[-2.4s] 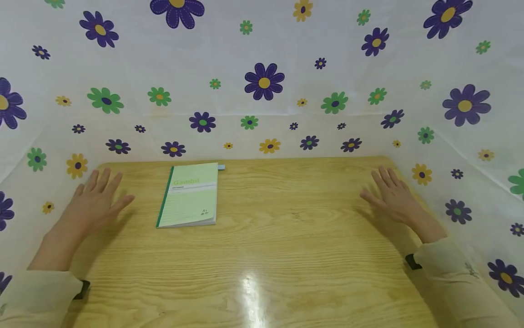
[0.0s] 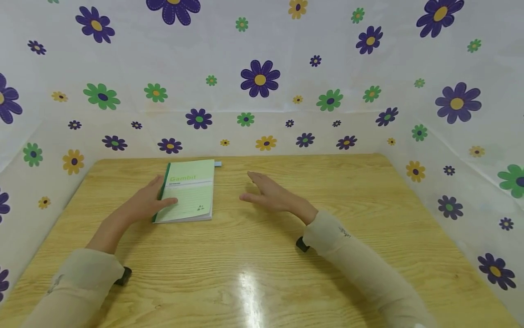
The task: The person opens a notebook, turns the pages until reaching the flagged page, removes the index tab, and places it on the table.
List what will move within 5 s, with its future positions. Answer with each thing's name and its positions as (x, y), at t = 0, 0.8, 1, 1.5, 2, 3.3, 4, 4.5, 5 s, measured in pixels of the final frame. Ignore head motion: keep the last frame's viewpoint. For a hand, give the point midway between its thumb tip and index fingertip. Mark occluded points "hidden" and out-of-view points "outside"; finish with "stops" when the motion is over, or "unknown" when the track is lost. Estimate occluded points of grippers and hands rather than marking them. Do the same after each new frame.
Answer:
light green notebook: (187, 190) (188, 190) (195, 191) (211, 193) (227, 195) (260, 197) (265, 196) stops
left hand: (175, 187) (180, 191) (186, 192) (202, 194) (216, 198) (247, 202) (253, 201) (252, 201) unknown
right hand: (247, 183) (223, 193) (224, 201) (234, 200) (251, 203) (284, 204) (289, 203) (287, 204) (285, 199)

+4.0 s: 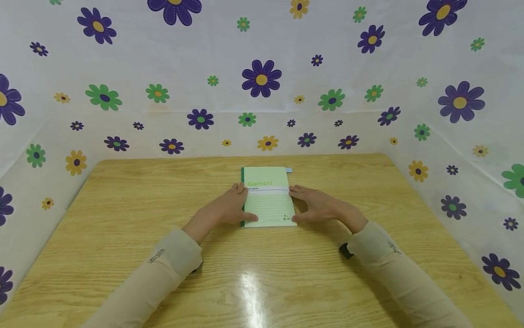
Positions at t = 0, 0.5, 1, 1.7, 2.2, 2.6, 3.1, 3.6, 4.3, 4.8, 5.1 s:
light green notebook: (267, 196) (267, 196) (268, 196) (268, 194) (268, 193) (268, 193) (266, 194) (261, 195) (255, 194) (249, 193) (246, 194)
right hand: (291, 203) (288, 204) (287, 199) (284, 198) (286, 184) (283, 182) (273, 174) (258, 170) (249, 176) (275, 182) (279, 189)

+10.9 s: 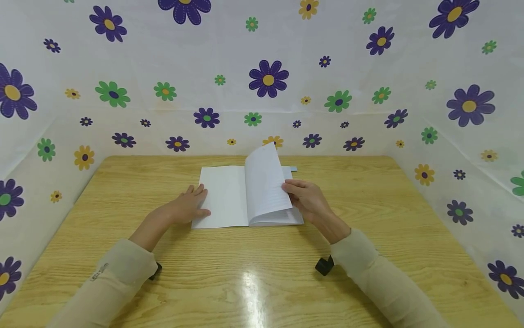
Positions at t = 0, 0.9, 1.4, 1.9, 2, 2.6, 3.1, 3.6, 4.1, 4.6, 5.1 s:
left hand: (212, 199) (211, 196) (206, 185) (189, 166) (189, 166) (219, 195) (217, 200) stops
right hand: (284, 182) (268, 182) (265, 176) (248, 188) (245, 190) (240, 200) (255, 194) (284, 198) stops

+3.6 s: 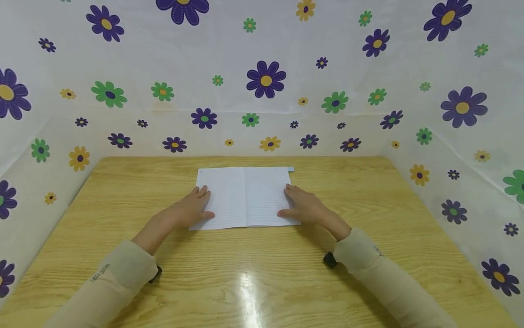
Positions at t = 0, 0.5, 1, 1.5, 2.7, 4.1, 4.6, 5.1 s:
right hand: (282, 199) (285, 198) (284, 199) (284, 196) (289, 186) (260, 184) (255, 182) (253, 184)

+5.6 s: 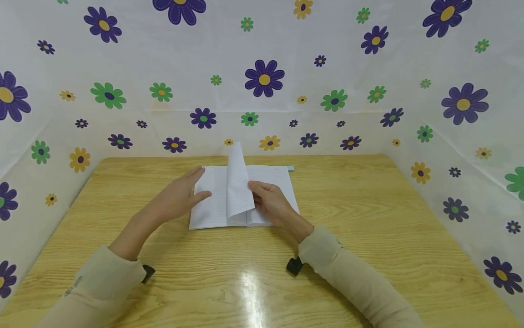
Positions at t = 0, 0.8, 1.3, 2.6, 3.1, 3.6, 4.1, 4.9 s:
left hand: (210, 181) (206, 165) (217, 188) (216, 202) stops
right hand: (248, 184) (240, 187) (239, 191) (275, 185) (286, 194) (285, 197) stops

